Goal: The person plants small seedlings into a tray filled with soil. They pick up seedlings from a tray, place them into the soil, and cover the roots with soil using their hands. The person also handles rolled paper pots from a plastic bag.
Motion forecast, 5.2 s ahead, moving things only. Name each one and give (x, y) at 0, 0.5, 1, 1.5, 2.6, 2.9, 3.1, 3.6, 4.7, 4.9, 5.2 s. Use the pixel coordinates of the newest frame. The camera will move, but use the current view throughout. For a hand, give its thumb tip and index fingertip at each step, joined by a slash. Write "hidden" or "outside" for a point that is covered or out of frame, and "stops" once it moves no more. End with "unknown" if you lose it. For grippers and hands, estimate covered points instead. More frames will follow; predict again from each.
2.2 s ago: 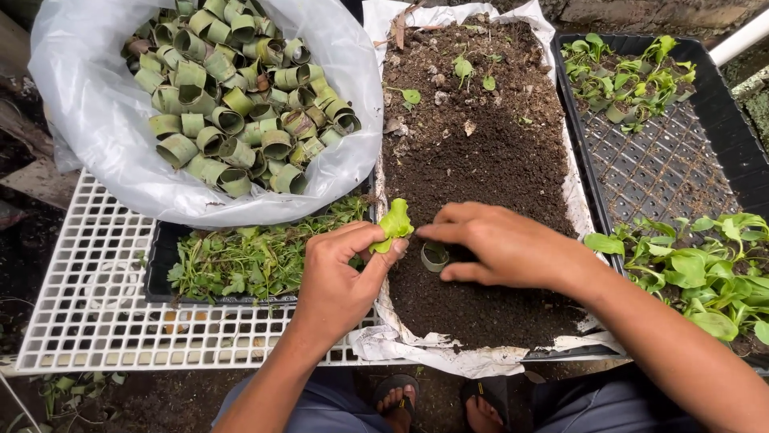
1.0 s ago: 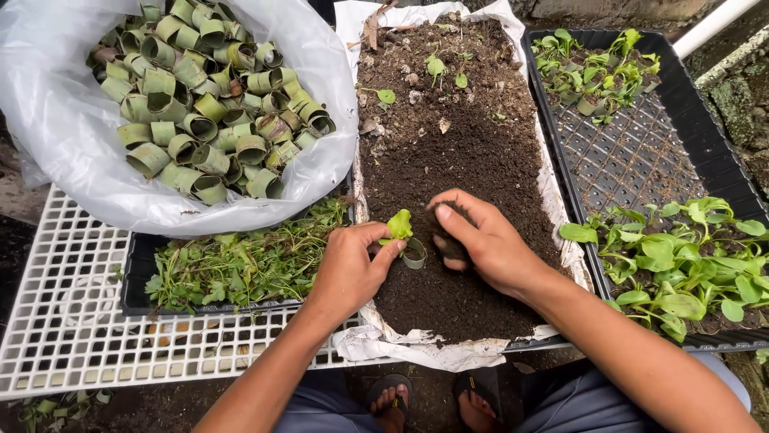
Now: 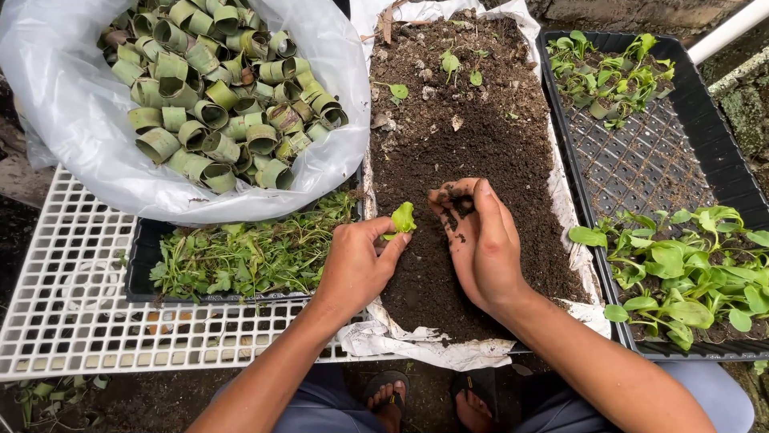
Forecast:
light green broad-leaf seedling: (402, 219) (401, 219) (405, 225) (414, 233) (443, 259) (444, 257) (444, 261) (448, 271) (446, 272) (447, 273) (446, 262)
left hand: (404, 240)/(410, 245) (402, 237)/(406, 247) (407, 240)/(411, 245) (419, 251)/(422, 255) (451, 278)/(456, 273) (451, 276)/(446, 282) (446, 276)/(444, 282) (449, 282)/(444, 294) (446, 288)/(437, 306) (445, 288)/(438, 303) (455, 288)/(456, 272)
right hand: (482, 185)/(446, 189) (435, 279)/(414, 251) (443, 266)/(424, 243) (439, 277)/(432, 249) (481, 291)/(463, 264) (481, 312)/(460, 285) (479, 315)/(453, 289) (491, 315)/(462, 294) (485, 319)/(462, 296) (466, 314)/(461, 275) (466, 306)/(464, 272)

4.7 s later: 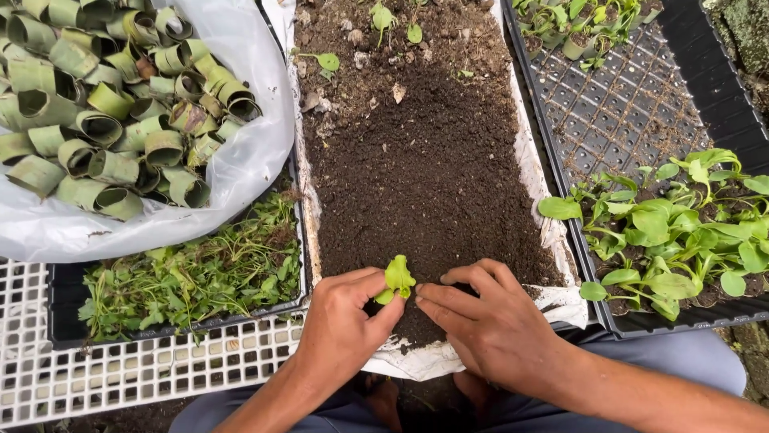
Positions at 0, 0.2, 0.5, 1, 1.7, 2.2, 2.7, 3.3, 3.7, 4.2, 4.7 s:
light green broad-leaf seedling: (398, 278) (399, 280) (391, 272) (342, 234) (376, 240) (387, 250) (384, 248) (383, 250) (377, 248) (383, 249) (381, 253)
rolled green leaf pot: hidden hidden hidden (373, 252) (394, 264) (408, 272) (411, 272) (409, 275) (406, 275) (412, 278) (413, 281)
left hand: (400, 295)/(390, 317) (398, 297)/(390, 314) (404, 300)/(404, 281) (379, 265)/(375, 223) (406, 285)/(402, 240) (415, 296)/(402, 244) (414, 291)/(404, 238) (406, 288)/(379, 221) (400, 292)/(371, 217) (402, 299)/(372, 220) (403, 298)/(383, 218)
right hand: (446, 324)/(417, 302) (424, 322)/(416, 279) (422, 315)/(417, 276) (425, 285)/(410, 227) (441, 258)/(430, 236) (407, 277)/(396, 242) (419, 276)/(403, 243) (415, 279)/(404, 243) (412, 291)/(400, 244) (410, 290)/(407, 250) (410, 287)/(412, 250)

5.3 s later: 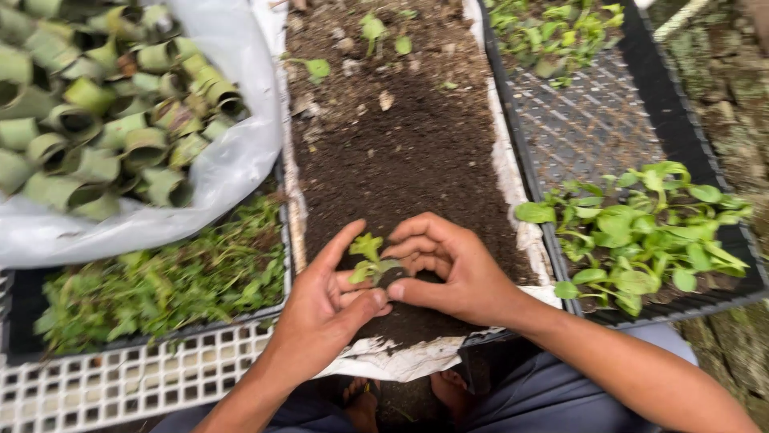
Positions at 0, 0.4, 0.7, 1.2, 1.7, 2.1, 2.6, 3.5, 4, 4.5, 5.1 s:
light green broad-leaf seedling: (368, 256) (377, 228) (483, 143) (531, 152) (545, 157) stops
rolled green leaf pot: (392, 280) (399, 263) (510, 174) (539, 175) hidden hidden hidden hidden hidden hidden hidden
left hand: (385, 295)/(364, 221) (381, 302)/(342, 221) (364, 295)/(339, 225) (342, 280)/(332, 226) (395, 291)/(388, 238) (432, 251)/(435, 240) (129, 108)/(134, 81) (114, 83)/(75, 58) (423, 235)/(434, 219) (248, 154)/(262, 142) (220, 256)/(212, 256)
right hand: (394, 293)/(392, 243) (407, 268)/(400, 235) (521, 178)/(505, 153) (547, 176)/(547, 167) (561, 157)/(556, 153) (458, 234)/(443, 227) (474, 238)/(460, 220) (478, 247)/(467, 228) (498, 225)/(490, 213) (500, 226)/(498, 220) (466, 245)/(459, 233)

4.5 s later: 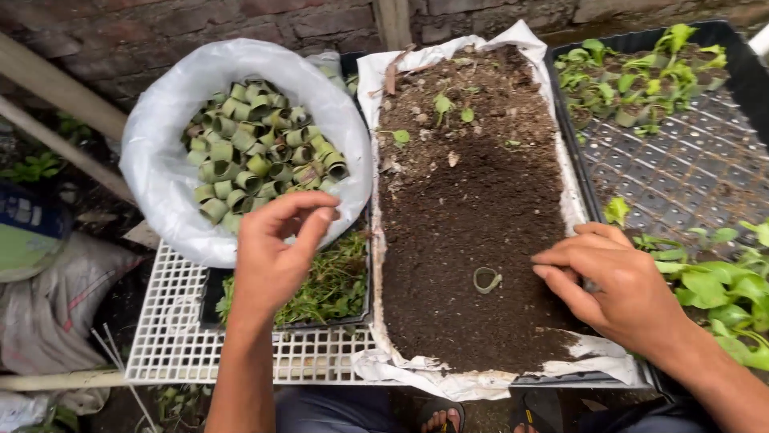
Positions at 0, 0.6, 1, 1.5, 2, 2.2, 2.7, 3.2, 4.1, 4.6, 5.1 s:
rolled green leaf pot: (487, 280) (487, 280) (487, 280) (487, 280) (477, 283) (476, 283) (473, 282) (473, 282) (473, 282) (473, 282) (467, 285)
dark green seedling with small serrated leaves: hidden hidden hidden hidden hidden hidden hidden hidden (238, 247) (215, 255) (314, 244)
left hand: (333, 213)/(343, 205) (319, 280)/(314, 280) (248, 262)/(235, 261) (332, 293)/(332, 280) (296, 262)/(283, 239) (288, 268)/(291, 232) (309, 271)/(318, 252) (291, 265)/(294, 243) (262, 252)/(264, 243) (238, 257)/(239, 249) (326, 256)/(326, 254)
right hand: (539, 276)/(539, 270) (518, 292)/(514, 280) (519, 293)/(514, 280) (518, 293)/(513, 281) (477, 294)/(470, 280) (393, 285)/(380, 266) (323, 256)/(324, 258) (336, 237)/(330, 237) (344, 306)/(320, 305) (307, 271)/(293, 263) (472, 295)/(465, 258)

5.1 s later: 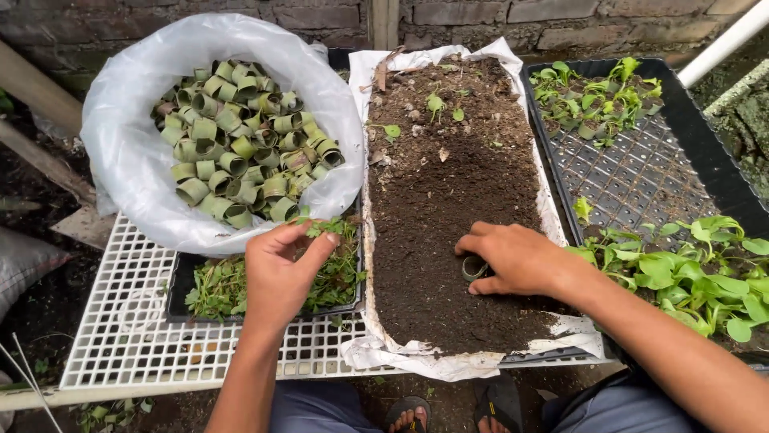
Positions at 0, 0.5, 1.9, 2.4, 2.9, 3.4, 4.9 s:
rolled green leaf pot: (475, 267) (429, 277) stops
dark green seedling with small serrated leaves: (322, 227) (361, 233) (424, 266) (417, 264) (426, 260) stops
left hand: (334, 239)/(334, 238) (376, 248)/(379, 241) (424, 274)/(426, 276) (417, 270)/(416, 273) (425, 273)/(423, 279) stops
right hand: (470, 281)/(460, 249) (450, 277)/(413, 266) (438, 321)/(447, 283) (441, 289)/(432, 264) (456, 286)/(455, 288) (477, 218)/(461, 221) (466, 309)/(442, 285)

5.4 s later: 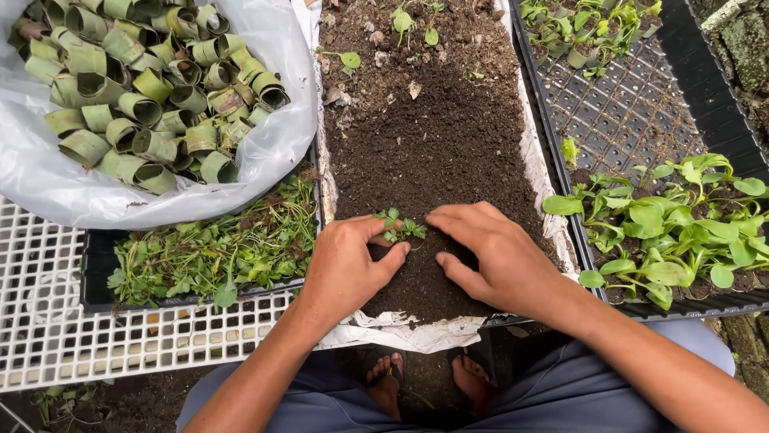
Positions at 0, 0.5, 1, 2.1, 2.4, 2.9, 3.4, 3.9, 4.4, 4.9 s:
rolled green leaf pot: (402, 249) (402, 249) hidden hidden hidden hidden (430, 228) (418, 233) (419, 237) (425, 233)
dark green seedling with small serrated leaves: (400, 226) (400, 228) (404, 227) (406, 230) (409, 230) (413, 234) (408, 242) (411, 263) (413, 267) (399, 255)
left hand: (400, 243)/(402, 226) (395, 253)/(399, 236) (396, 249)/(397, 235) (401, 254)/(394, 249) (403, 252)/(398, 248) (399, 251)/(403, 237) (420, 254)/(401, 206) (421, 267)/(407, 214) (422, 273)/(409, 216) (413, 269)/(401, 210)
right hand: (445, 259)/(425, 223) (437, 249)/(427, 234) (440, 262)/(424, 241) (450, 266)/(423, 249) (452, 263)/(427, 249) (424, 258)/(412, 228) (426, 254)/(413, 220) (434, 250)/(411, 227) (432, 243)/(412, 229) (423, 242)/(409, 232)

